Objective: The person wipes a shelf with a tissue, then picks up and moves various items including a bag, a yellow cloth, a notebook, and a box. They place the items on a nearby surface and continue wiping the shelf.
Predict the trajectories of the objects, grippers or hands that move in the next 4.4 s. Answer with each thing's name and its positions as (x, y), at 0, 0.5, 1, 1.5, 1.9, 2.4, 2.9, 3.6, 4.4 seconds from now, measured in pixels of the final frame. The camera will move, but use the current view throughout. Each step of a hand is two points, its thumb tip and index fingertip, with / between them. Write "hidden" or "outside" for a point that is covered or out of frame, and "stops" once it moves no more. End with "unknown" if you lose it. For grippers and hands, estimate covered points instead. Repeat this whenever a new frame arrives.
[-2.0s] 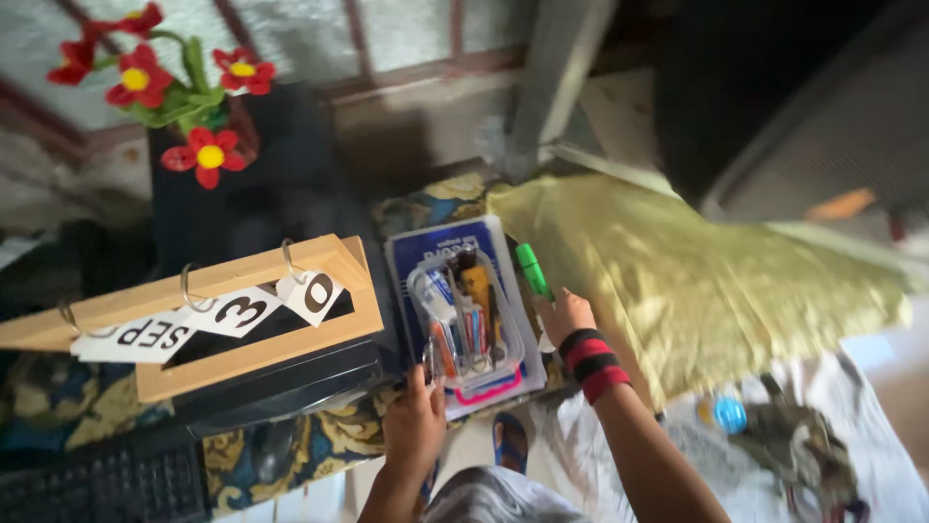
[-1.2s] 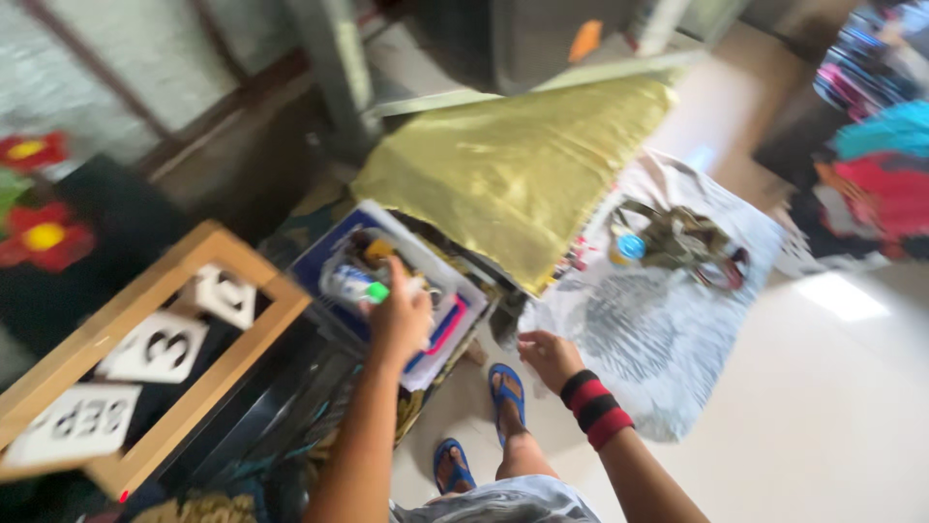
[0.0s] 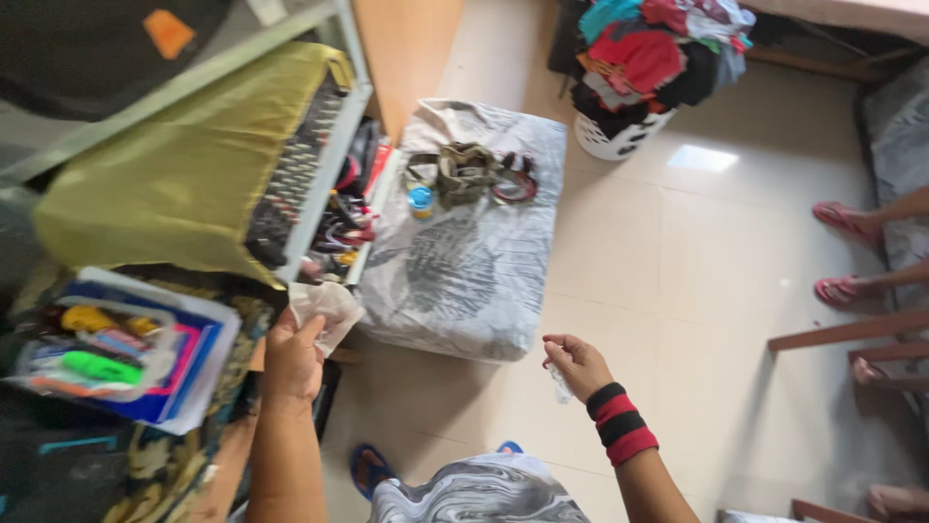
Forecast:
large white tissue: (327, 311) (424, 294) (405, 247) (454, 228) (443, 207) (439, 190) (466, 227) (388, 407) outside
small crumpled white tissue: (559, 382) (580, 358) (563, 276) (554, 206) hidden hidden hidden hidden outside
olive green bag: (464, 173) (464, 173) (464, 173) (464, 173) (464, 173) (459, 184) (481, 204) (403, 345) outside
left hand: (323, 318)/(320, 291) (417, 288)/(422, 275) (397, 245)/(403, 238) (446, 213)/(445, 222) (440, 196)/(413, 195) (441, 188)/(439, 193) (453, 211)/(450, 224) (365, 382)/(365, 403) outside
right hand: (547, 347)/(543, 342) (571, 321)/(564, 321) (547, 247)/(542, 249) (532, 191)/(533, 195) (493, 180)/(497, 177) (488, 177)/(490, 178) (513, 186)/(512, 188) (427, 298)/(427, 297) outside

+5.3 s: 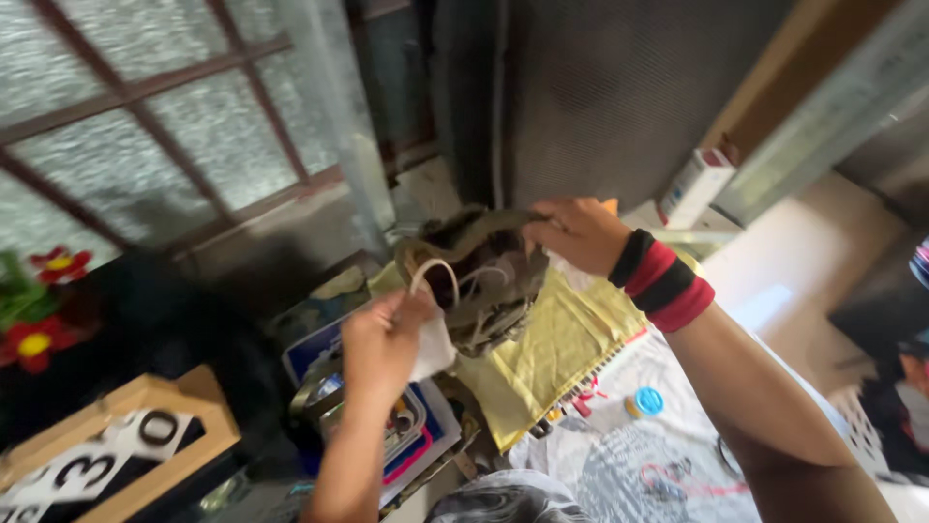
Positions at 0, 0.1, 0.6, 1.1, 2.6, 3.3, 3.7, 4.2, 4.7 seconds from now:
large white tissue: (431, 344) (444, 350) (482, 350) (633, 409) hidden hidden hidden hidden (633, 433)
small crumpled white tissue: hidden hidden hidden (792, 457) hidden outside outside (805, 462) (776, 434)
olive green bag: (476, 279) (489, 292) (518, 297) (513, 311) stops
yellow jar with blue lid: (644, 402) (644, 402) (644, 402) (644, 402) (647, 433) (649, 307) (646, 284) (630, 282) (630, 282)
black headset with red cable: hidden hidden hidden hidden (754, 464) (777, 487) (826, 450) (783, 384) (635, 329)
left hand: (420, 289)/(423, 303) (439, 302)/(440, 316) (488, 320)/(476, 327) (638, 364)/(630, 369) (647, 444)/(651, 414) (667, 326)/(661, 282) (672, 313)/(649, 260) (788, 462)/(776, 411) (631, 380)/(622, 377)
right hand: (529, 228)/(532, 231) (541, 245)/(544, 245) (573, 261)/(584, 251) (787, 411)/(790, 406) (739, 502)/(738, 499) (781, 506)/(779, 508) (850, 481)/(836, 480) (794, 409)/(778, 397) (751, 387)/(732, 365)

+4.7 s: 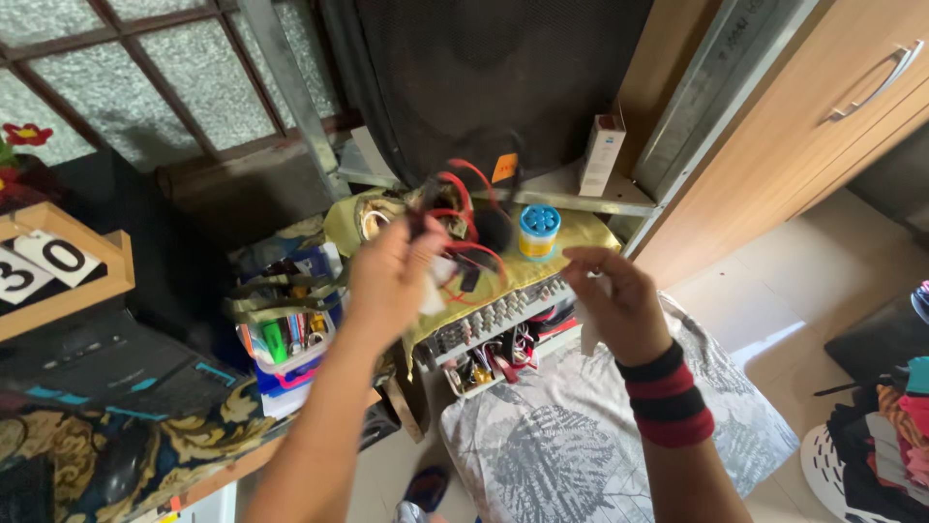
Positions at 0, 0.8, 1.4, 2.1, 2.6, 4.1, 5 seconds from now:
large white tissue: (434, 286) (268, 147) (410, 251) hidden hidden (461, 264) (732, 348)
small crumpled white tissue: (588, 327) (433, 207) hidden hidden hidden hidden hidden
black headset with red cable: (467, 203) (306, 69) (468, 177) (511, 225) (501, 220) (526, 207) (526, 207)
white and red Canon ink box: (601, 154) (601, 154) (601, 154) (601, 154) (601, 154) (643, 210) (696, 422)
left hand: (437, 234)/(435, 234) (267, 104)/(273, 106) (417, 215)/(424, 219) (495, 249)/(496, 250) (499, 250)/(502, 255) (443, 271)/(457, 259) outside/(723, 389)
right hand: (572, 279)/(563, 260) (432, 173)/(437, 149) (534, 291)/(536, 269) (547, 260)/(540, 250) (552, 252)/(536, 251) (651, 208)/(649, 205) (710, 414)/(662, 384)

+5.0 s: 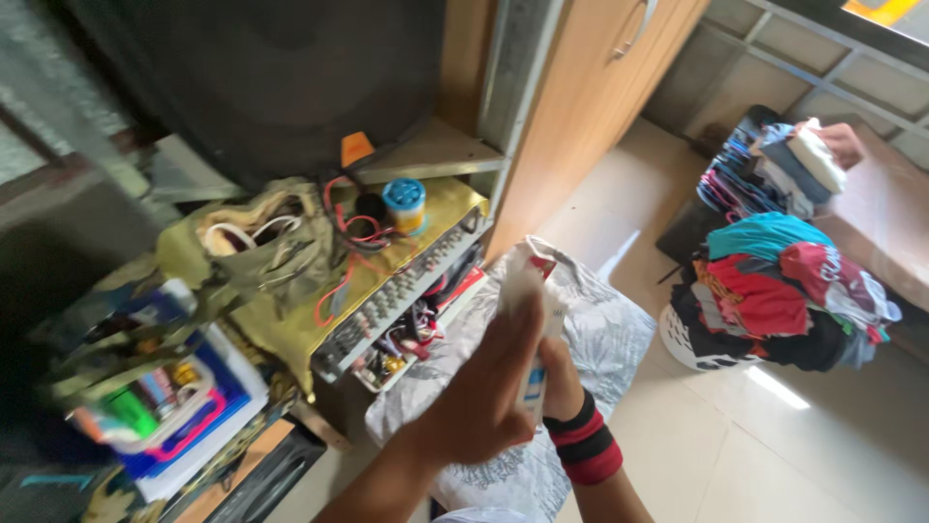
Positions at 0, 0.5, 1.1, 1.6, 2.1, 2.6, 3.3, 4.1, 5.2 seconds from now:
large white tissue: (521, 283) (279, 418) outside outside outside outside outside outside outside
white and red Canon ink box: (536, 349) (246, 505) outside outside outside outside outside outside outside
left hand: (527, 429)/(529, 316) (261, 482)/(283, 436) outside outside outside outside outside outside outside
right hand: (547, 337)/(511, 328) (328, 474)/(323, 439) outside outside outside outside outside outside outside

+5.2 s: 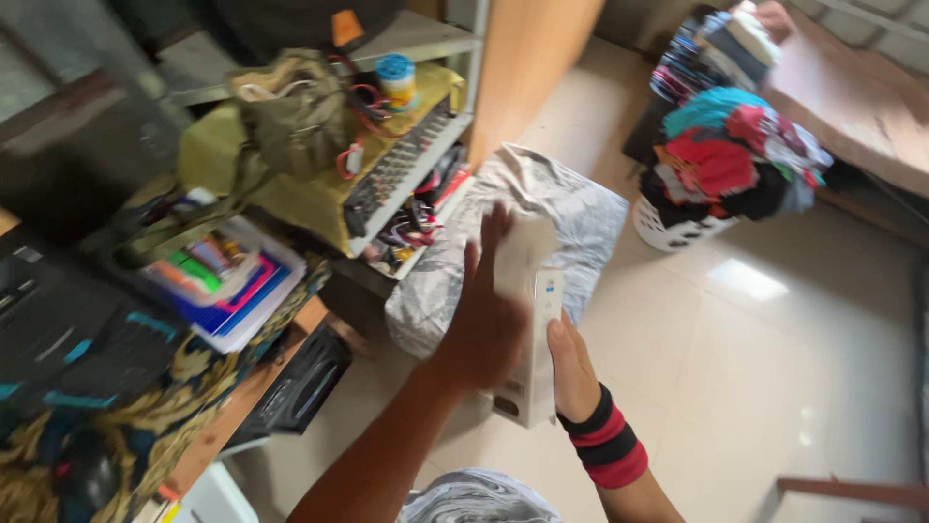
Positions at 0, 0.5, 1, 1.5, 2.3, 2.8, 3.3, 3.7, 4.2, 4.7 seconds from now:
large white tissue: (523, 259) (386, 330) (321, 408) (373, 391) (380, 392) (341, 407) (170, 445) outside outside outside
white and red Canon ink box: (531, 341) (434, 310) (346, 306) (388, 292) (388, 296) (371, 332) (343, 465) outside outside outside
left hand: (529, 316)/(517, 241) (379, 331)/(397, 309) (299, 450)/(279, 359) (369, 477)/(331, 354) (401, 436)/(330, 364) (388, 447)/(299, 387) (165, 459)/(229, 406) outside outside outside
right hand: (558, 320)/(529, 292) (466, 298)/(432, 292) (362, 318)/(344, 270) (407, 315)/(384, 278) (393, 306)/(369, 298) (393, 354)/(361, 337) (344, 453)/(326, 454) outside outside (186, 508)/(171, 498)

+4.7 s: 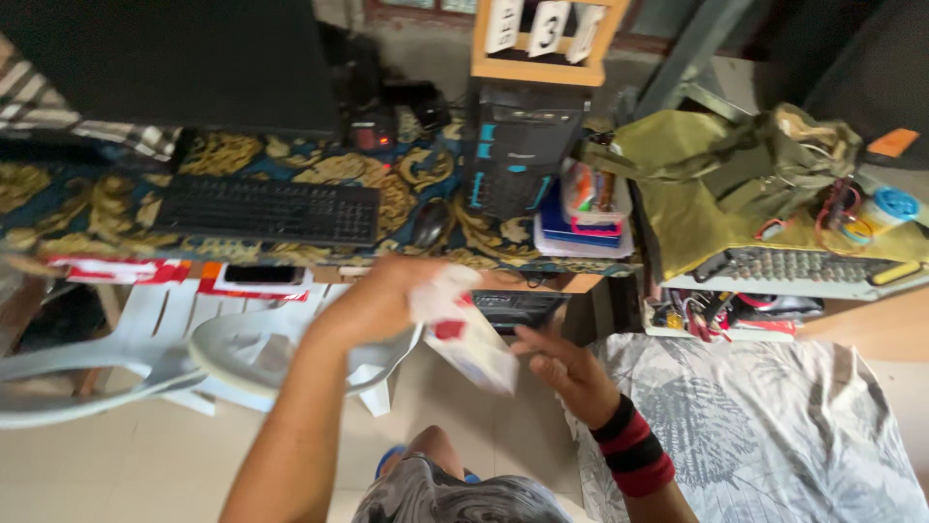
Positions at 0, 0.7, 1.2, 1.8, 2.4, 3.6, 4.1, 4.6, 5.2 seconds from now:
large white tissue: (440, 293) hidden hidden hidden (673, 362) (728, 474) (731, 486) (646, 379) (650, 358)
small crumpled white tissue: hidden (580, 310) (569, 318) (669, 470) outside outside outside (719, 448) (719, 383)
white and red Canon ink box: (472, 343) (410, 152) (412, 144) hidden hidden hidden hidden hidden hidden
left hand: (451, 301)/(465, 274) (394, 139)/(404, 131) (398, 129)/(404, 124) (405, 117)/(404, 116) (689, 360)/(685, 355) (737, 460)/(722, 461) (729, 472)/(733, 479) (649, 372)/(634, 365) (655, 362)/(643, 361)
right hand: (534, 365)/(520, 346) (566, 281)/(564, 268) (557, 275)/(558, 267) (576, 306)/(574, 294) outside outside outside (721, 427)/(714, 415) (721, 360)/(716, 362)

